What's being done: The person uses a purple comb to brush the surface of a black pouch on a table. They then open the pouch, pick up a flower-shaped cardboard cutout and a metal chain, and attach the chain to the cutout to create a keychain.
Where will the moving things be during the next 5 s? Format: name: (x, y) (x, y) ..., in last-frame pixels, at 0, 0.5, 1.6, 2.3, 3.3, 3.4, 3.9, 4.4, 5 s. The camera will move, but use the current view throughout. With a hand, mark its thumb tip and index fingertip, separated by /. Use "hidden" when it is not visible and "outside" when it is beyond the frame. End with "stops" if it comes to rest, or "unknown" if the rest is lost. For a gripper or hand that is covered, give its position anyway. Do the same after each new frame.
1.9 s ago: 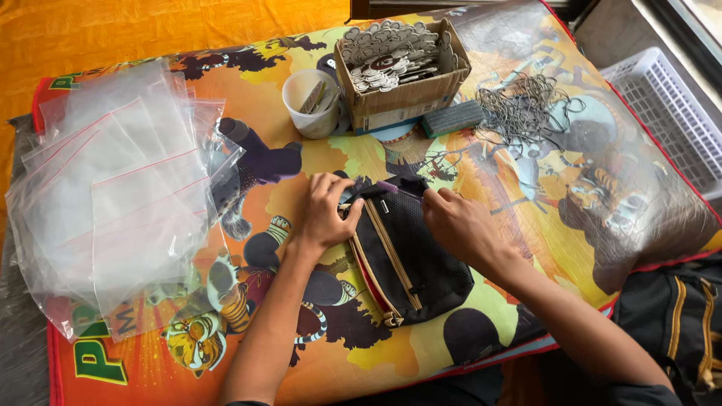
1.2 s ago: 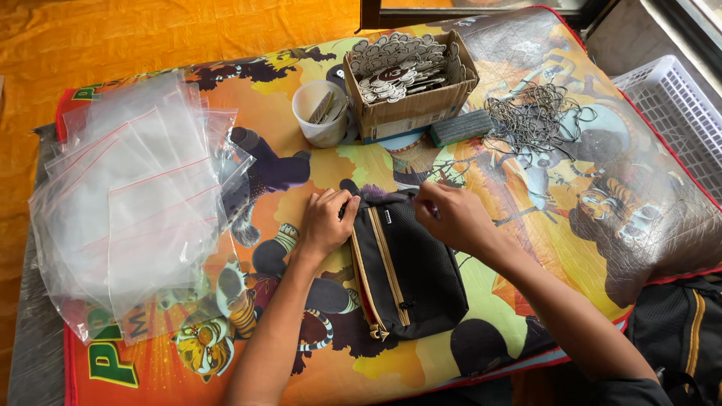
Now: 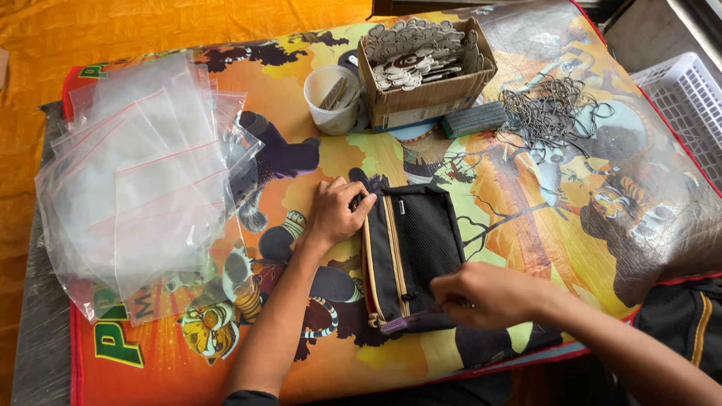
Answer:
black pouch with tan zippers: (413, 257) (409, 256) (406, 263) (409, 262) (417, 238) (421, 239) (420, 248) stops
purple toothbrush-style brush: (420, 316) (407, 315) (478, 269) (436, 278) (457, 190) (436, 198) (458, 205) (443, 183) (441, 179)
left hand: (375, 196)/(365, 201) (374, 196)/(365, 201) (376, 196)/(369, 198) (375, 196)/(365, 202) (389, 211)/(364, 210) (411, 235)/(405, 224) (413, 249)/(412, 227) (416, 247)/(421, 233) (415, 245)/(421, 232)
right hand: (448, 310)/(447, 307) (438, 307)/(434, 307) (504, 280)/(502, 282) (454, 271)/(443, 260) (455, 202)/(470, 194) (448, 212)/(452, 208) (471, 215)/(469, 209) (454, 197)/(459, 197) (461, 178)/(460, 176)

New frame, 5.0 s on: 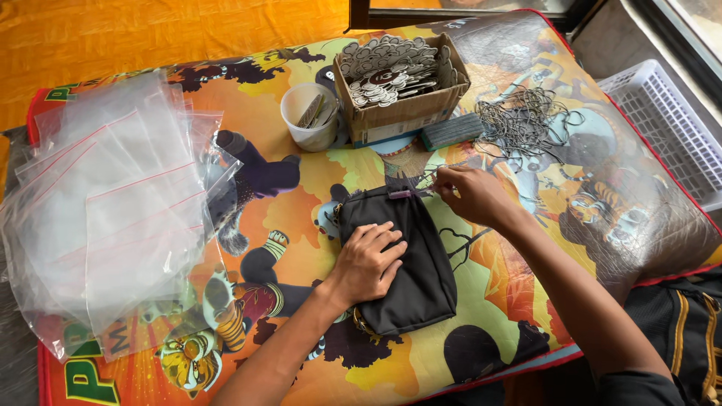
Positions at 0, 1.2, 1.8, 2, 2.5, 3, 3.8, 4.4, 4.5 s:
black pouch with tan zippers: (408, 262) (410, 264) (406, 259) (404, 255) (407, 259) (395, 269) (397, 269) (388, 269) (391, 271)
purple toothbrush-style brush: (422, 192) (437, 239) (420, 207) (443, 226) (429, 219) (437, 232) (423, 208) (468, 315) (475, 307)
left hand: (399, 260)/(404, 247) (403, 261)/(408, 246) (403, 257)/(405, 242) (400, 254)/(402, 240) (404, 241)/(404, 240) (403, 215)/(407, 186) (407, 202)/(408, 202) (407, 201)/(405, 191) (408, 213)/(411, 199)
right hand: (442, 191)/(441, 188) (455, 254)/(453, 256) (431, 224)/(434, 222) (451, 240)/(459, 242) (439, 234)/(444, 236) (447, 250)/(453, 250) (433, 224)/(440, 225) (481, 331)/(495, 333) (488, 324)/(500, 327)

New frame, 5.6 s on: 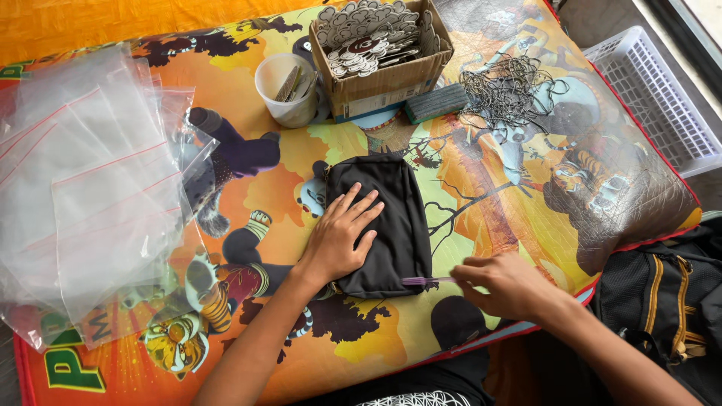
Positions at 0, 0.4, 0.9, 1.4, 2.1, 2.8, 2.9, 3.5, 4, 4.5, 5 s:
purple toothbrush-style brush: (438, 280) (416, 286) (390, 282) (364, 240) (367, 208) (379, 151) (377, 154) (394, 276) (411, 172) (436, 288) (416, 175)
left hand: (372, 233)/(383, 206) (372, 233)/(382, 206) (369, 230)/(380, 206) (321, 209)/(343, 194) (342, 255)/(344, 200) (341, 259)/(348, 210) (342, 262)/(350, 208) (347, 238)/(354, 203) (370, 243)/(371, 207) stops
right hand: (462, 284)/(461, 287) (441, 289)/(439, 292) (418, 285)/(416, 287) (390, 251)/(379, 243) (386, 216)/(385, 211) (400, 172)/(397, 167) (390, 166)/(395, 165) (423, 275)/(422, 281) (428, 184)/(426, 181) (464, 290)/(464, 294) (433, 185)/(432, 187)

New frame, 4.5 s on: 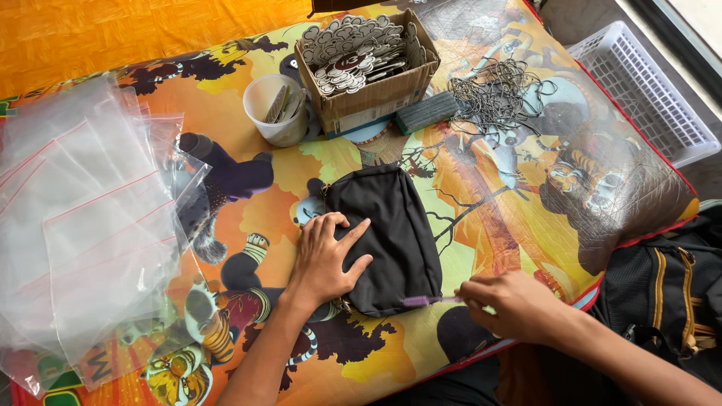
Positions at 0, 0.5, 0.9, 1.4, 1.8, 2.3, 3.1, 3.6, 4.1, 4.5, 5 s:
black pouch with tan zippers: (382, 239) (382, 237) (383, 240) (384, 239) (383, 240) (383, 240) (382, 242) (381, 245) (386, 240) (390, 224) (361, 262)
purple toothbrush-style brush: (440, 300) (411, 186) (411, 184) (424, 161) (425, 210) (454, 271) (397, 276) (373, 205) (323, 233) (393, 183) (395, 186)
left hand: (368, 257)/(367, 221) (369, 258)/(366, 222) (370, 260)/(368, 224) (370, 260)/(369, 225) (370, 259)/(368, 225) (369, 260)/(368, 223) (352, 252)/(368, 221) (330, 237)/(317, 212) (303, 246)/(300, 249) (309, 262)/(309, 250) (364, 261)/(366, 254)
right hand: (468, 300)/(468, 304) (429, 195)/(428, 197) (428, 197)/(426, 193) (448, 182)/(439, 179) (448, 216)/(442, 218) (479, 274)/(481, 278) (420, 278)/(418, 275) (386, 221)/(395, 205) (333, 245)/(359, 243) (390, 211)/(401, 216) (412, 197)/(412, 207)

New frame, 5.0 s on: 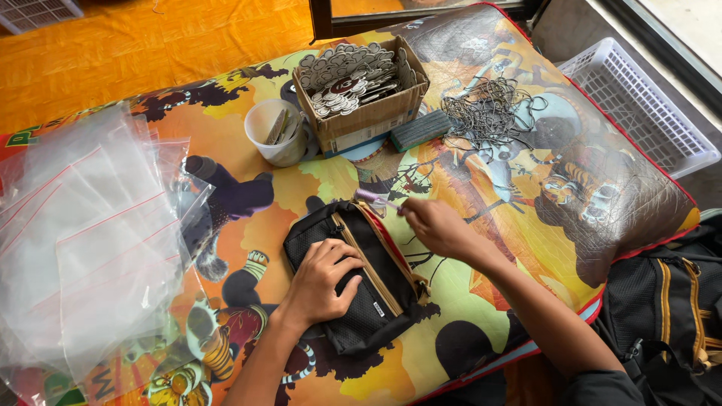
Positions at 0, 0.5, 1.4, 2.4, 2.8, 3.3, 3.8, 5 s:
purple toothbrush-style brush: (388, 203) (402, 158) (419, 156) stops
left hand: (358, 277)/(361, 269) (357, 275)/(361, 269) (363, 278)/(361, 272) (430, 319)/(417, 321) (434, 326)/(418, 321) (435, 322)/(419, 322) (431, 322)/(422, 323) (468, 246)/(469, 235)
right hand: (405, 213)/(406, 222) (419, 169)/(419, 155) (420, 294)/(415, 288) (430, 288)/(430, 288) (435, 283)/(440, 293) (425, 311)/(424, 310) (421, 289)/(430, 295) (500, 163)/(495, 156)

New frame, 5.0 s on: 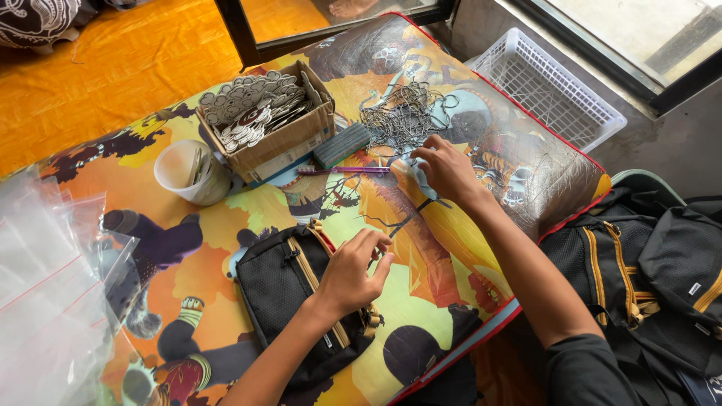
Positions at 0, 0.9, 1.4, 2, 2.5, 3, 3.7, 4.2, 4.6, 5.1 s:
flower-shaped cardboard cutout: hidden hidden hidden (243, 128) (291, 284) (308, 303) (317, 307) stops
thin metal chain: (404, 156) (323, 178) (270, 185) (257, 215) (292, 250) (328, 285) (332, 297) stops
left hand: (391, 254)/(390, 244) (301, 180)/(305, 176) (258, 193)/(259, 187) (251, 217)/(255, 211) (286, 273)/(285, 270) (303, 294)/(303, 285) (312, 302)/(311, 294) stops
right hand: (420, 165)/(415, 160) (396, 48)/(402, 53) (251, 126)/(247, 110) (256, 102)/(260, 105) (310, 296)/(297, 279) (338, 287)/(323, 265) (339, 293)/(336, 292) (332, 299)/(328, 301) (338, 300)/(328, 283) (332, 306)/(326, 303)

